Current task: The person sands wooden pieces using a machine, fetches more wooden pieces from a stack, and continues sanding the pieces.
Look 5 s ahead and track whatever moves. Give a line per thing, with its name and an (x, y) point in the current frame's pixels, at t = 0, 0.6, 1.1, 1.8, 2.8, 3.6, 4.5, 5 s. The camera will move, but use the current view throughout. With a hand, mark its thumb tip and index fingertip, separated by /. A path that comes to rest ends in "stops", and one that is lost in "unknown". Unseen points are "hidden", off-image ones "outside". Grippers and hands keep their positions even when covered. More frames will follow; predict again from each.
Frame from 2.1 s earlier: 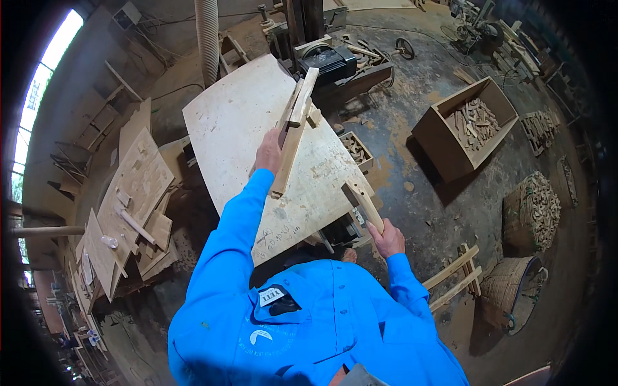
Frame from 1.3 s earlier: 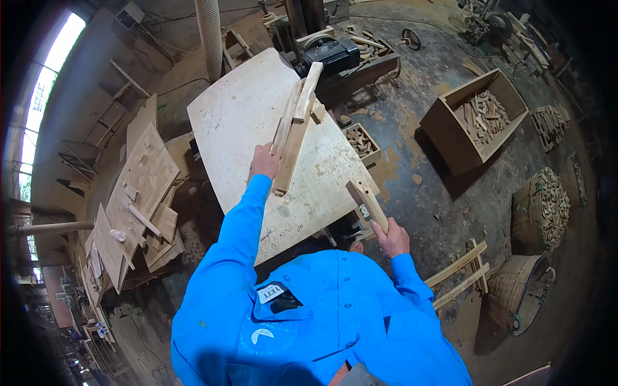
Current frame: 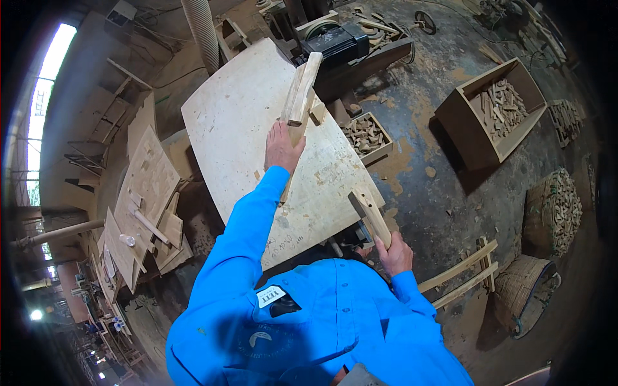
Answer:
short wooden slat: (292, 95) (283, 79) (281, 72) (277, 96) (299, 104) (305, 87) (300, 84) (300, 84)
plywood sliding table with jig: (270, 154) (263, 134) (257, 131) (265, 152) (283, 155) (283, 144) (281, 148) (279, 151)
wooden lever handle: (374, 216) (363, 188) (358, 178) (360, 205) (385, 215) (386, 218) (384, 203) (389, 203)
left hand: (303, 138)/(283, 120) (293, 114)/(277, 100) (291, 106)/(275, 93) (273, 122)/(265, 114) (292, 129)/(287, 123) (318, 118)/(297, 106) (314, 106)/(298, 101) (317, 104)/(300, 99)
right hand: (377, 238)/(389, 240) (367, 208)/(381, 212) (362, 198)/(377, 203) (364, 226)/(378, 230) (388, 237)/(401, 242) (388, 239)/(402, 244) (388, 226)/(400, 227) (391, 225)/(403, 226)

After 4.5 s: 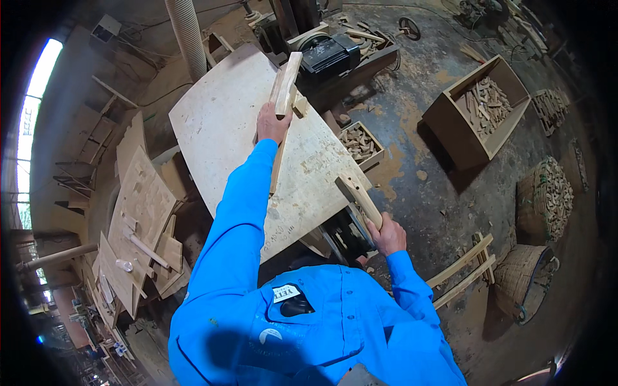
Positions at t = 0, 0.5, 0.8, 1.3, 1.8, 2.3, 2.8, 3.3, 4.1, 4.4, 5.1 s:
short wooden slat: (276, 90) (276, 90) (276, 91) (284, 98) (279, 100) (279, 101) (282, 97) (277, 85) (264, 74) (272, 77) (278, 89)
plywood sliding table with jig: (259, 152) (257, 153) (257, 153) (262, 152) (259, 152) (262, 153) (263, 149) (256, 139) (243, 122) (247, 127) (261, 149)
wooden lever handle: (363, 200) (368, 199) (369, 200) (374, 204) (372, 206) (370, 209) (370, 208) (361, 193) (346, 165) (350, 171) (367, 204)
left hand: (290, 111)/(275, 107) (293, 108)/(276, 105) (294, 109)/(277, 106) (281, 118)/(278, 112) (273, 118)/(268, 111) (275, 118)/(271, 116) (277, 114)/(271, 113) (272, 99)/(268, 101) (263, 83)/(258, 87) (267, 86)/(263, 88) (273, 104)/(268, 99)
right hand: (369, 221)/(381, 223) (372, 219)/(385, 221) (374, 221)/(387, 224) (379, 226)/(392, 231) (377, 227)/(391, 231) (374, 229)/(389, 232) (374, 230)/(388, 233) (367, 214)/(381, 217) (350, 184)/(366, 188) (354, 189)/(371, 195) (371, 225)/(384, 224)

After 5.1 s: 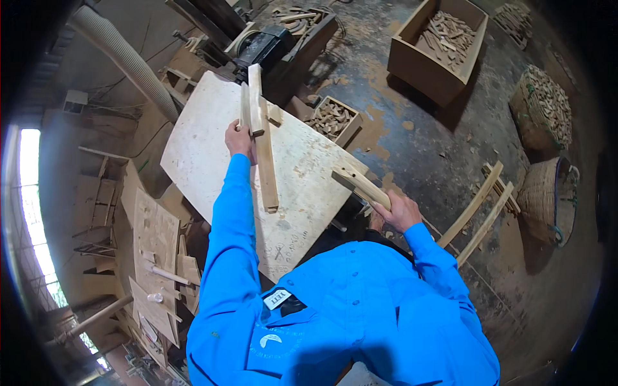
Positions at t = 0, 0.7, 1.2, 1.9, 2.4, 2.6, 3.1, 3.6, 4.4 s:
short wooden slat: (245, 108) (246, 111) (245, 115) (234, 105) (226, 95) (224, 95) (223, 93) (224, 100) (240, 113)
plywood sliding table with jig: (251, 172) (252, 174) (251, 175) (243, 173) (228, 160) (226, 157) (224, 154) (236, 163) (249, 179)
wooden lever handle: (364, 186) (364, 193) (364, 197) (356, 200) (340, 178) (336, 174) (330, 166) (337, 176) (363, 199)
left hand: (246, 123)/(240, 120) (250, 133)/(248, 133) (246, 130)/(245, 131) (235, 117)/(232, 118) (227, 106)/(223, 108) (225, 102)/(223, 104) (223, 98)/(222, 100) (225, 105)/(222, 106) (242, 131)/(236, 122)
right hand: (374, 204)/(386, 198) (376, 212)/(390, 209) (375, 215)/(389, 213) (367, 217)/(380, 215) (352, 197)/(366, 194) (347, 192)/(362, 188) (340, 185)/(356, 183) (347, 197)/(364, 193) (373, 218)/(386, 217)

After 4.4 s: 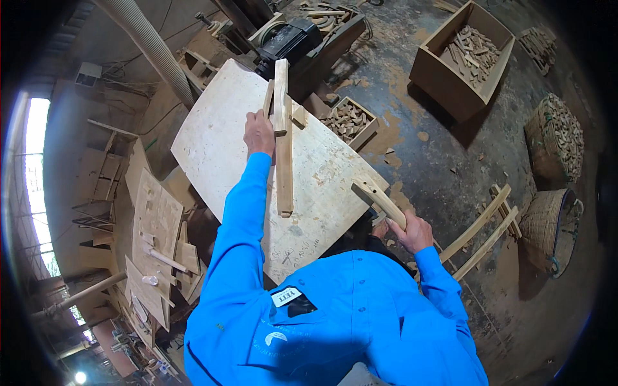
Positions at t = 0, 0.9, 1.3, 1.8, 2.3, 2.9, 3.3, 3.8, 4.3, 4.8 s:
short wooden slat: (267, 101) (268, 99) (265, 96) (255, 90) (246, 82) (241, 83) (245, 91) (257, 99) (263, 102) (259, 96)
plywood sliding table with jig: (268, 167) (268, 169) (264, 170) (255, 163) (244, 149) (244, 150) (250, 162) (263, 170) stops
wooden lever handle: (381, 201) (379, 207) (376, 211) (367, 202) (352, 179) (346, 175) (355, 189) (374, 208) (374, 211) (371, 213)
left hand: (267, 119)/(262, 110) (268, 108)/(266, 110) (264, 106)/(263, 108) (255, 96)/(254, 99) (245, 86)/(244, 89) (240, 85)/(238, 88) (247, 94)/(245, 94) (258, 113)/(251, 103) (260, 109)/(260, 110) (258, 102)/(258, 103)
right hand: (389, 221)/(403, 221) (388, 227)/(401, 227) (385, 231)/(395, 224) (376, 220)/(388, 219) (360, 198)/(375, 197) (355, 195)/(371, 194) (364, 210)/(378, 207) (381, 228)/(395, 227) (381, 230)/(395, 228) (379, 233)/(393, 232)

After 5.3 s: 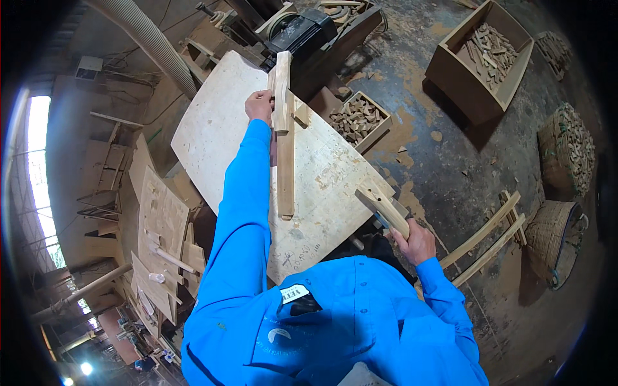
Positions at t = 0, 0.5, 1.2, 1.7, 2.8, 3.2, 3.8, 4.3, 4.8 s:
short wooden slat: (271, 85) (260, 74) (255, 71) (260, 76) (323, 138) (336, 116) (313, 98) stops
plywood sliding table with jig: (271, 165) (259, 151) (253, 143) (262, 149) (273, 170) stops
wooden lever handle: (384, 209) (369, 188) (357, 170) (367, 173) (384, 200) (390, 212) stops
left hand: (270, 90)/(270, 92) (259, 80)/(259, 81) (254, 73)/(255, 74) (264, 79)/(264, 81) (311, 145)/(316, 137) (315, 144)/(311, 137) (328, 138)/(306, 117) (324, 132)/(308, 112) (323, 132)/(306, 112)
right hand: (393, 231)/(406, 230) (379, 210)/(394, 209) (368, 194)/(385, 194) (379, 197)/(396, 198) (361, 182)/(360, 159) (336, 132)/(335, 119) (314, 94)/(318, 86) (310, 102)/(316, 90) (410, 220)/(417, 197)

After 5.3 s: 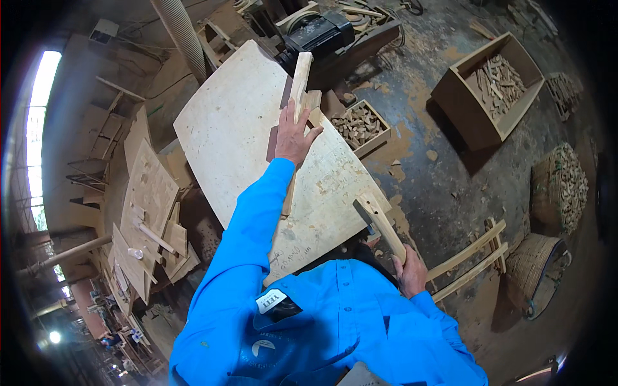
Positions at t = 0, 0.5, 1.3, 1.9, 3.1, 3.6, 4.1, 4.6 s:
plywood sliding table with jig: (269, 160) (270, 155) (276, 152) (274, 155) (278, 161) (264, 158) (279, 172) (275, 165)
wooden lever handle: (383, 226) (383, 228) (387, 225) (392, 226) (396, 232) (392, 232) stops
left hand: (321, 129)/(308, 108) (319, 122)/(306, 102) (325, 118)/(312, 97) (328, 118)/(314, 98) (347, 210)/(340, 183) (339, 212)/(320, 187) (352, 223)/(332, 201) (342, 300)/(331, 288)
right hand: (394, 258)/(404, 245) (392, 248)/(402, 237) (398, 240)/(406, 231) (402, 242)/(410, 234) (396, 250)/(406, 242) (385, 250)/(396, 243) (396, 246)/(405, 235) (409, 236)/(416, 227)

